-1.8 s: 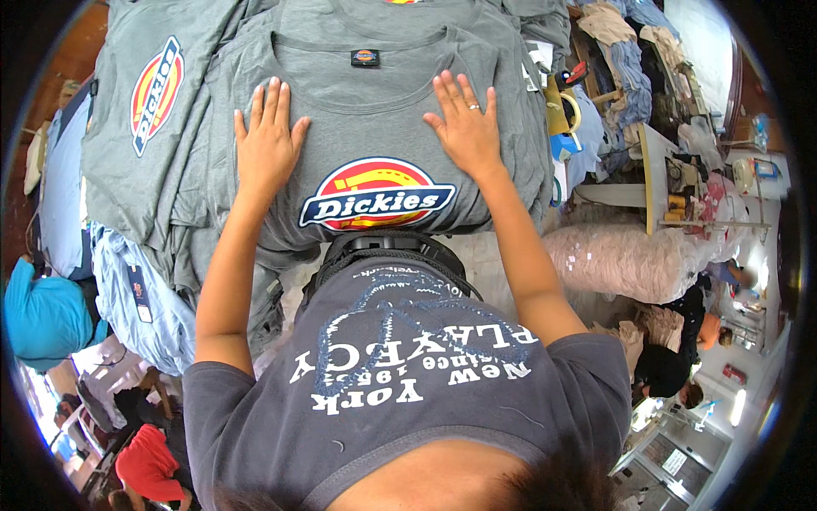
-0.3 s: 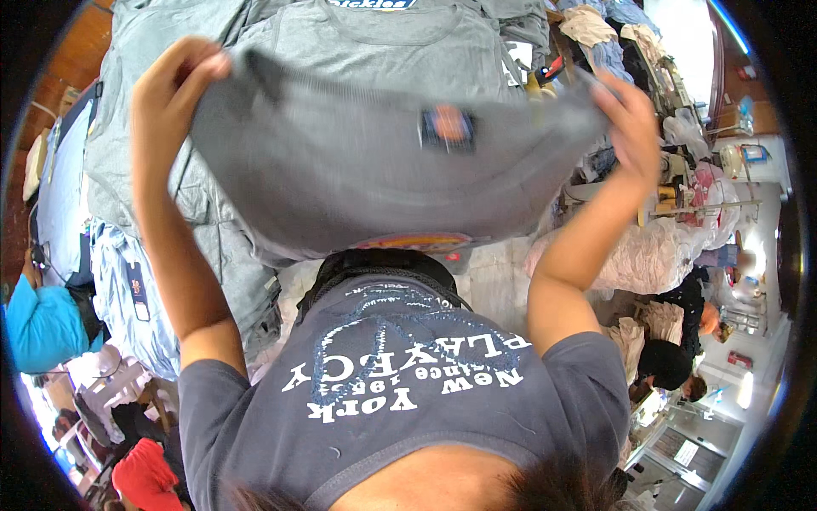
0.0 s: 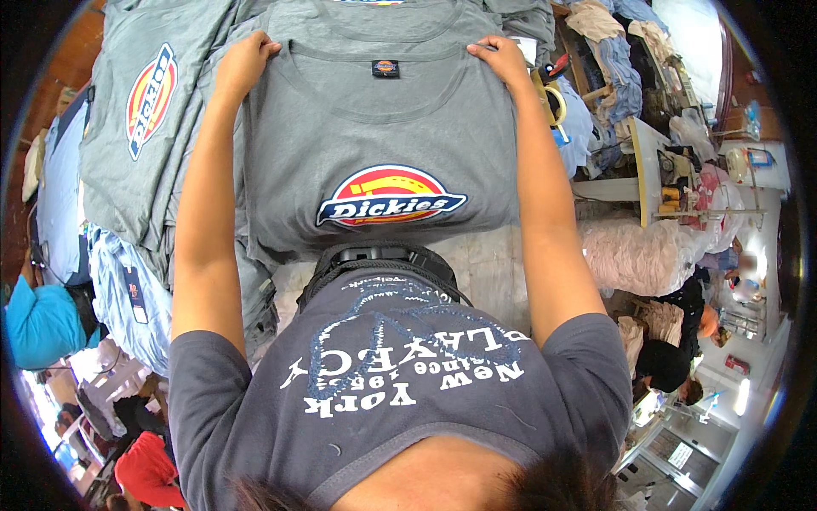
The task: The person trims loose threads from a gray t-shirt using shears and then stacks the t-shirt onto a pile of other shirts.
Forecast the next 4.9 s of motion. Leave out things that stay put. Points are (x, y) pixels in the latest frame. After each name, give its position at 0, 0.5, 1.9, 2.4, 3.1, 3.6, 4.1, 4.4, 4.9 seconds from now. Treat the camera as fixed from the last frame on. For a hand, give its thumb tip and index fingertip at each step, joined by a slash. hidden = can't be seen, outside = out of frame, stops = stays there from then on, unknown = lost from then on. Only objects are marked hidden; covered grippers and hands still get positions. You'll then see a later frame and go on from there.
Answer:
gray Dickies t-shirt: (383, 151) (384, 148) (381, 150) (382, 147) (382, 163) (380, 170) (382, 165) (383, 161) (383, 153)
left hand: (280, 41)/(269, 44) (279, 31)/(267, 37) (265, 209)/(241, 213) (259, 236)/(249, 239) (245, 245)/(235, 235) (309, 172)/(305, 143) (288, 66)/(288, 43) (290, 51)/(278, 47) (279, 35)/(254, 47)
right hand: (470, 48)/(479, 46) (463, 44)/(471, 43) (515, 223)/(518, 214) (517, 224)/(525, 219) (528, 228)/(533, 220) (433, 179)/(435, 150) (460, 77)/(475, 56) (468, 59)/(480, 51) (475, 42)/(486, 37)

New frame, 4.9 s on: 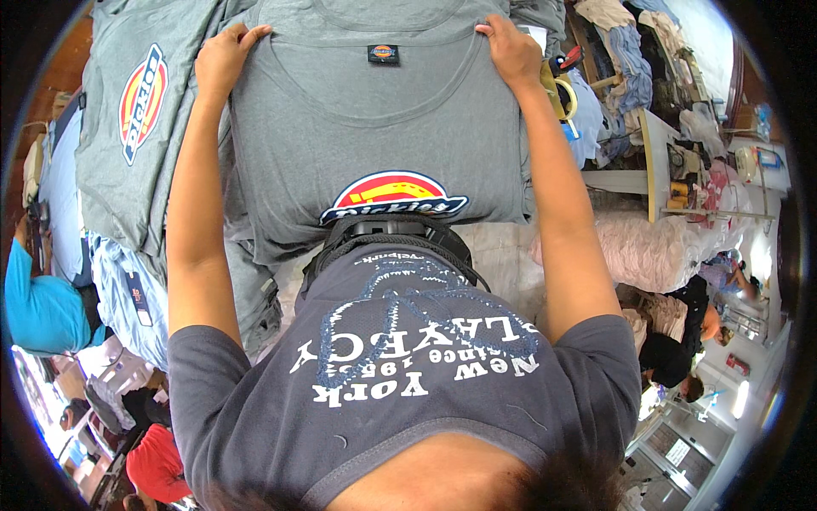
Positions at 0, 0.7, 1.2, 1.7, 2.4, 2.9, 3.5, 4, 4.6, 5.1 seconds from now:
gray Dickies t-shirt: (383, 147) (384, 129) (378, 103) (375, 132) (374, 137) (377, 144) (376, 131) (360, 146) (491, 11) (371, 188)
left hand: (269, 28)/(245, 41) outside/(218, 6) outside (239, 21)/(231, 28) (243, 75)/(230, 85) (257, 67)/(273, 80) (167, 29)/(245, 15) unknown
right hand: (479, 29)/(492, 24) outside outside (479, 1)/(478, 1) (487, 46)/(498, 45) (491, 31)/(457, 39) outside unknown

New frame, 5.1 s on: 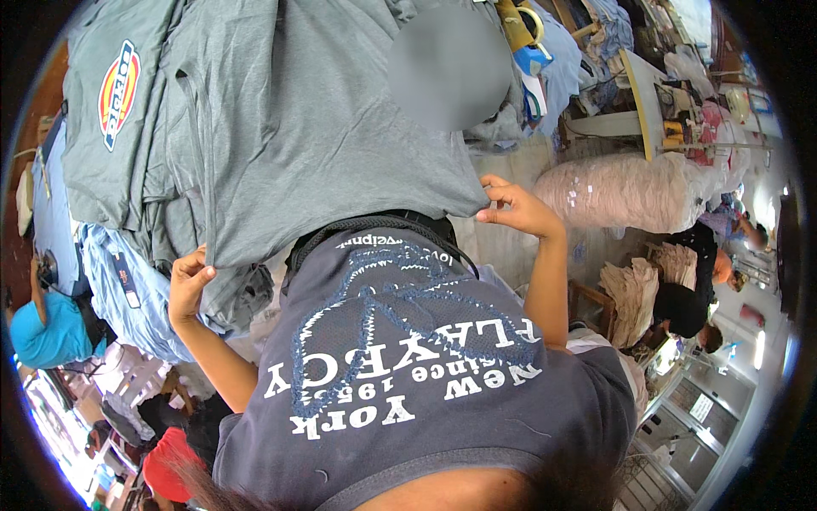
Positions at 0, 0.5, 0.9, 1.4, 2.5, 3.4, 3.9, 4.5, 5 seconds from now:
gray Dickies t-shirt: (338, 128) (323, 129) (314, 111) (303, 90) (329, 117) (320, 58) outside (314, 5) outside
left hand: (216, 273)/(215, 270) (230, 275)/(223, 273) (187, 180)/(188, 164) (148, 88)/(147, 70) (141, 290)/(139, 282) (156, 128)/(157, 118) unknown
right hand: (483, 222)/(488, 213) (493, 210)/(492, 203) (490, 118)/(487, 102) (431, 47)/(429, 19) (615, 157)/(613, 145) (497, 48)/(493, 40) unknown

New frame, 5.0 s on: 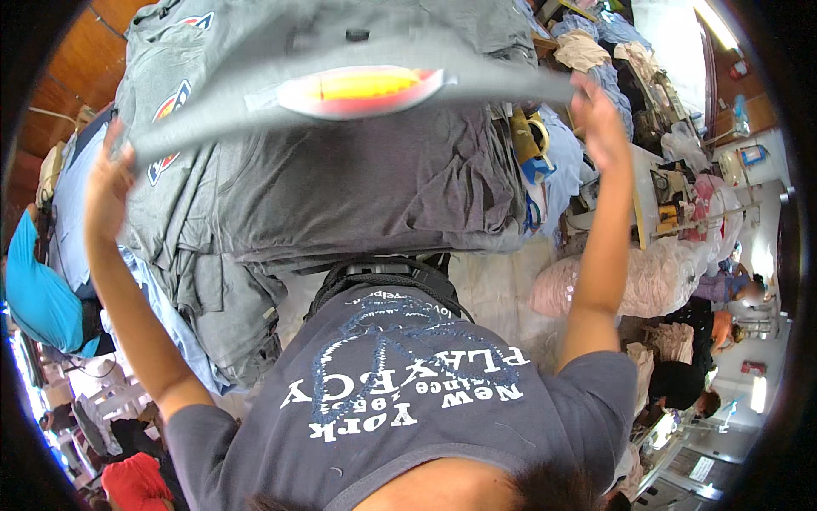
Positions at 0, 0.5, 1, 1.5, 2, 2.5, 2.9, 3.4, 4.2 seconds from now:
gray Dickies t-shirt: (357, 83) (364, 175) stops
left hand: (124, 147)/(122, 128) (211, 262)/(196, 243) (338, 202)/(338, 170) (290, 121)/(288, 95) (278, 94)/(272, 88) (267, 87)/(255, 92) (268, 85)/(260, 89) (270, 79)/(250, 96) (234, 275)/(232, 277)
right hand: (577, 95)/(576, 77) (530, 215)/(534, 203) (373, 196)/(368, 160) (432, 108)/(434, 83) (432, 79)/(439, 66) (438, 70)/(444, 69) (430, 66)/(438, 66) (425, 63)/(435, 61) (519, 222)/(524, 232)

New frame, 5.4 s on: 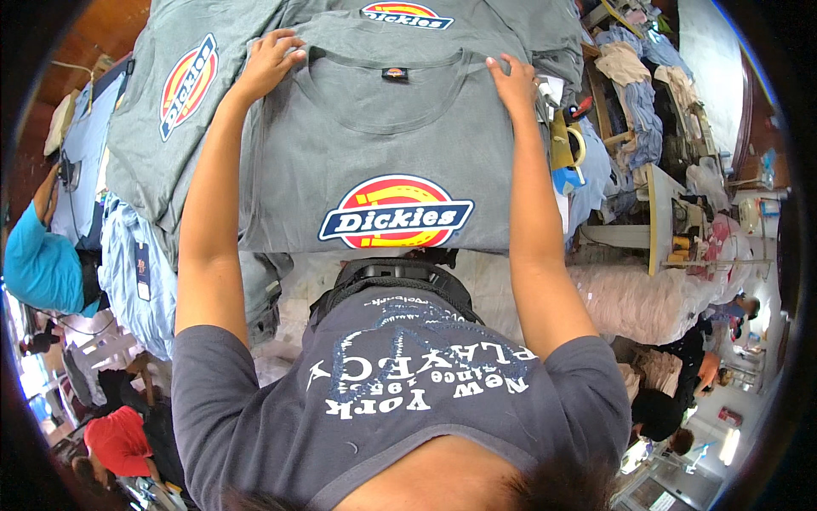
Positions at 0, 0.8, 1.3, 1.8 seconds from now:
left hand: (298, 50)/(297, 39) (306, 45)/(286, 51) (296, 49)/(283, 48) (337, 98)/(315, 64)
right hand: (491, 64)/(506, 60) (474, 53)/(486, 53) (474, 55)/(490, 43) (416, 130)/(433, 91)

